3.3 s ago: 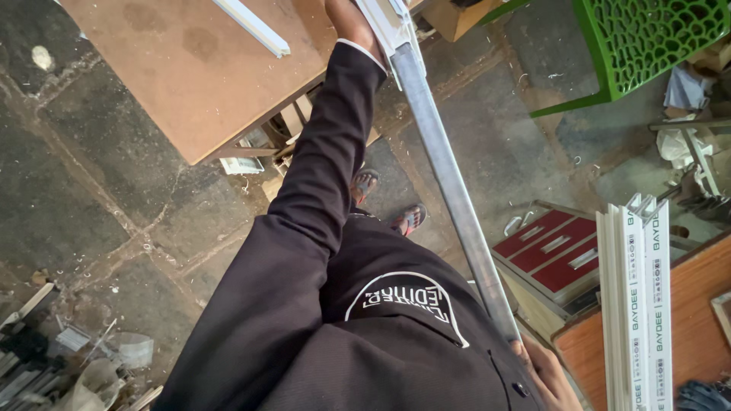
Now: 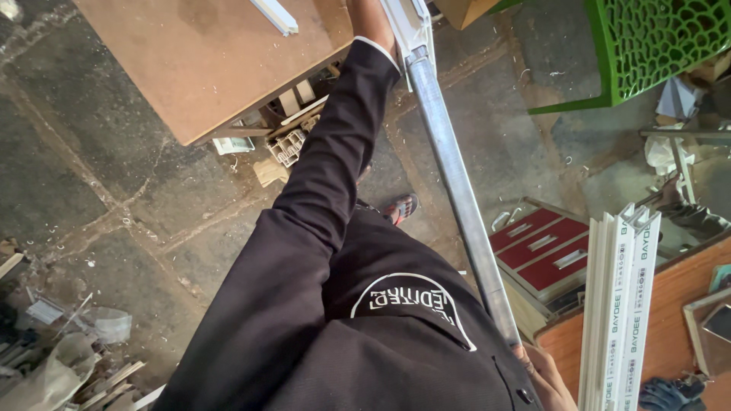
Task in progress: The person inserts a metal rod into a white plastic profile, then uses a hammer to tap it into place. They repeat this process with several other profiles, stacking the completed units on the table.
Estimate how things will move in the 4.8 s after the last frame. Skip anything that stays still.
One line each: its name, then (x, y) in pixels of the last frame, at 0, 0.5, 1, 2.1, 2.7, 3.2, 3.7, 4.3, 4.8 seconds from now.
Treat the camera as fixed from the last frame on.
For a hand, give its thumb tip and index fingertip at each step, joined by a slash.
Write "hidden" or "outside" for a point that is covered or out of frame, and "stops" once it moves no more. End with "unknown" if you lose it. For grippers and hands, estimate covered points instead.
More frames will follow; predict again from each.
metal rod: (468, 217) (462, 226) (465, 219) (470, 218) (474, 213) (478, 209) (483, 196) outside (691, 12)
white plastic profile: hidden (390, 34) hidden (392, 24) (398, 29) (410, 26) outside outside outside
right hand: (515, 372)/(511, 349) (518, 368)/(514, 347) (523, 366)/(517, 339) (520, 367)/(519, 348) (532, 351)/(528, 347) (529, 358)/(526, 344) (529, 335)/(537, 315) (583, 329)/(573, 313) (544, 241)/(535, 232)

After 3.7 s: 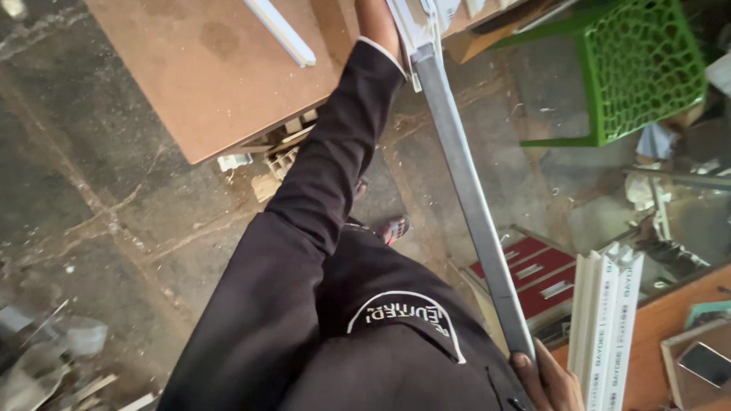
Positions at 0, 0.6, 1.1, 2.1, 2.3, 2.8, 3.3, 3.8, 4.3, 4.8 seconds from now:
metal rod: (477, 217) outside (687, 56) (651, 81) outside outside (490, 223) (488, 223) (476, 221) (475, 222)
white plastic profile: (413, 21) outside outside outside (516, 0) (494, 9) outside (437, 1) (432, 4) (430, 5)
right hand: (518, 355)/(525, 336) (574, 348)/(565, 332) (547, 254)/(538, 247) (606, 273)/(578, 269) (588, 281)/(574, 277) (592, 286)/(565, 292) (504, 369)/(494, 345) (506, 362)/(495, 337) stops

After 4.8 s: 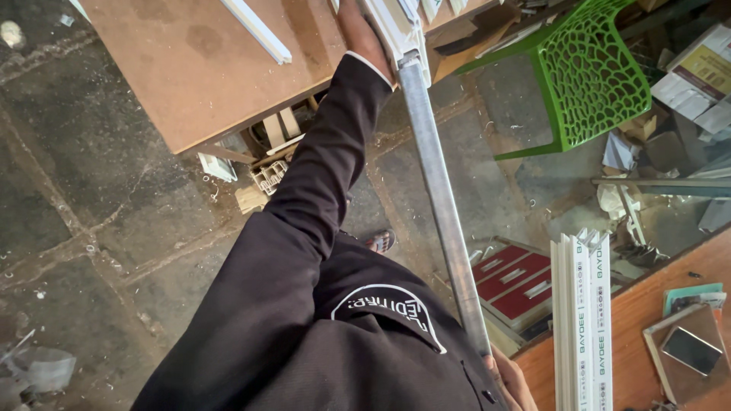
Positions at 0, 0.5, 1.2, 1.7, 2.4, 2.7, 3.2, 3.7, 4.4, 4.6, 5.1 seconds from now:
metal rod: (450, 226) (454, 228) (458, 242) (459, 238) (438, 237) (433, 245) (432, 246) (436, 249) (442, 245) (439, 240) (435, 240)
white plastic profile: (396, 25) (396, 30) (387, 57) (393, 63) (364, 45) (359, 38) (369, 37) (375, 38) (366, 66) (369, 69) (362, 66)
left hand: outside outside/(393, 4) (346, 22)/(377, 29) (357, 36)/(378, 41) (324, 4)/(374, 32) outside/(373, 25) outside/(381, 22) outside/(382, 23) (327, 27)/(367, 45) (324, 33)/(369, 53) (319, 27)/(366, 51)
right hand: (488, 359)/(480, 337) (490, 361)/(482, 342) (509, 374)/(501, 377) (503, 379)/(507, 367) (491, 365)/(485, 363) (483, 375)/(484, 361) (473, 376)/(479, 362) (476, 378)/(474, 369) (498, 382)/(498, 370) (492, 382)/(490, 360) (489, 382)/(484, 358)

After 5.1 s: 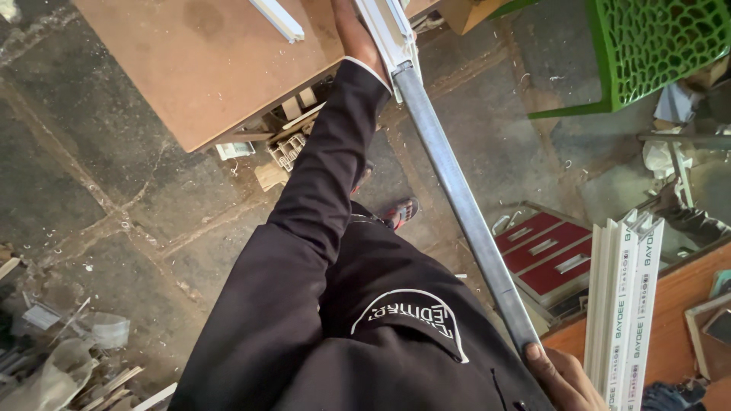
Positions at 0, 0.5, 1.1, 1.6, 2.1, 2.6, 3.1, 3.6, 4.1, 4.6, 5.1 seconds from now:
metal rod: (475, 223) (470, 227) (471, 233) (469, 233) (469, 229) (469, 235) (460, 231) (459, 216) (691, 182) (590, 96) outside
white plastic profile: (386, 30) (388, 36) (389, 46) (395, 38) (403, 37) (399, 45) (392, 35) (420, 9) outside outside outside
left hand: outside/(391, 9) (334, 0)/(386, 14) (346, 8)/(391, 22) outside/(394, 11) outside/(407, 18) (375, 7)/(405, 27) outside/(396, 21) outside outside outside outside
right hand: (532, 374)/(527, 350) (530, 382)/(523, 350) (533, 375)/(527, 355) (531, 381)/(521, 350) (533, 356)/(521, 352) (526, 353)/(522, 352) (521, 338)/(522, 353) (501, 348)/(508, 329) (582, 355)/(578, 330) (516, 263)/(533, 251) (623, 272)/(658, 263)

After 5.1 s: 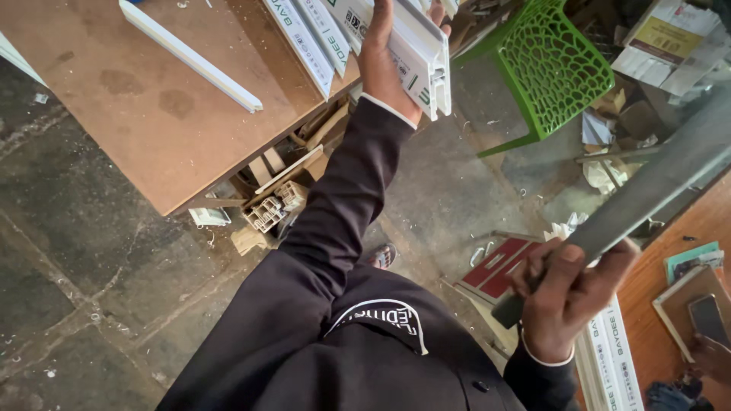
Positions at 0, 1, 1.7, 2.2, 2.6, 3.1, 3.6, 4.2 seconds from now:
metal rod: (662, 177) (610, 114) (599, 118) (477, 212) (452, 235) (444, 243) (435, 259) (447, 272)
white plastic profile: (409, 43) (415, 44) (409, 46) (379, 43) (376, 42) (371, 52) (371, 72) (335, 117)
left hand: (379, 3)/outside (375, 7)/outside (374, 9)/outside (361, 7)/(388, 4) (354, 7)/(377, 12) (345, 19)/(373, 32) (354, 46)/(375, 54) (353, 63)/(374, 85)
right hand: (557, 242)/(582, 229) (539, 243)/(531, 242) (524, 253)/(514, 253) (506, 352)/(492, 352) (489, 362)/(485, 341) (486, 371)/(486, 348) (480, 398)/(479, 369) (441, 280)/(422, 246)

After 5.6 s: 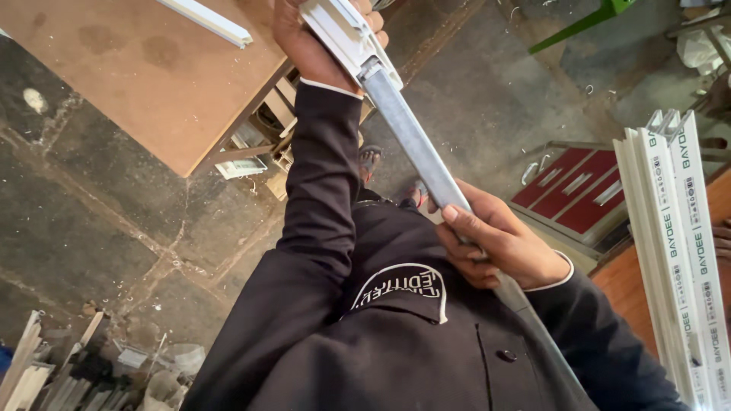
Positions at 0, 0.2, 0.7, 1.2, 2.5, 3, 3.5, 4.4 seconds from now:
white plastic profile: (345, 32) (343, 31) (346, 34) (349, 38) (348, 54) (343, 51) (344, 76) (340, 81)
left hand: outside/(339, 3) outside/(340, 5) outside/(341, 8) outside/(344, 12) (319, 17)/(345, 29) (316, 26)/(342, 37) (334, 57)/(354, 67) (313, 59)/(346, 64)
right hand: (448, 207)/(420, 195) (451, 203)/(426, 200) (454, 207)/(422, 199) (454, 209)/(425, 197) (450, 223)/(443, 231) (447, 229)/(452, 236) (442, 251)/(446, 238) (440, 252)/(449, 239)

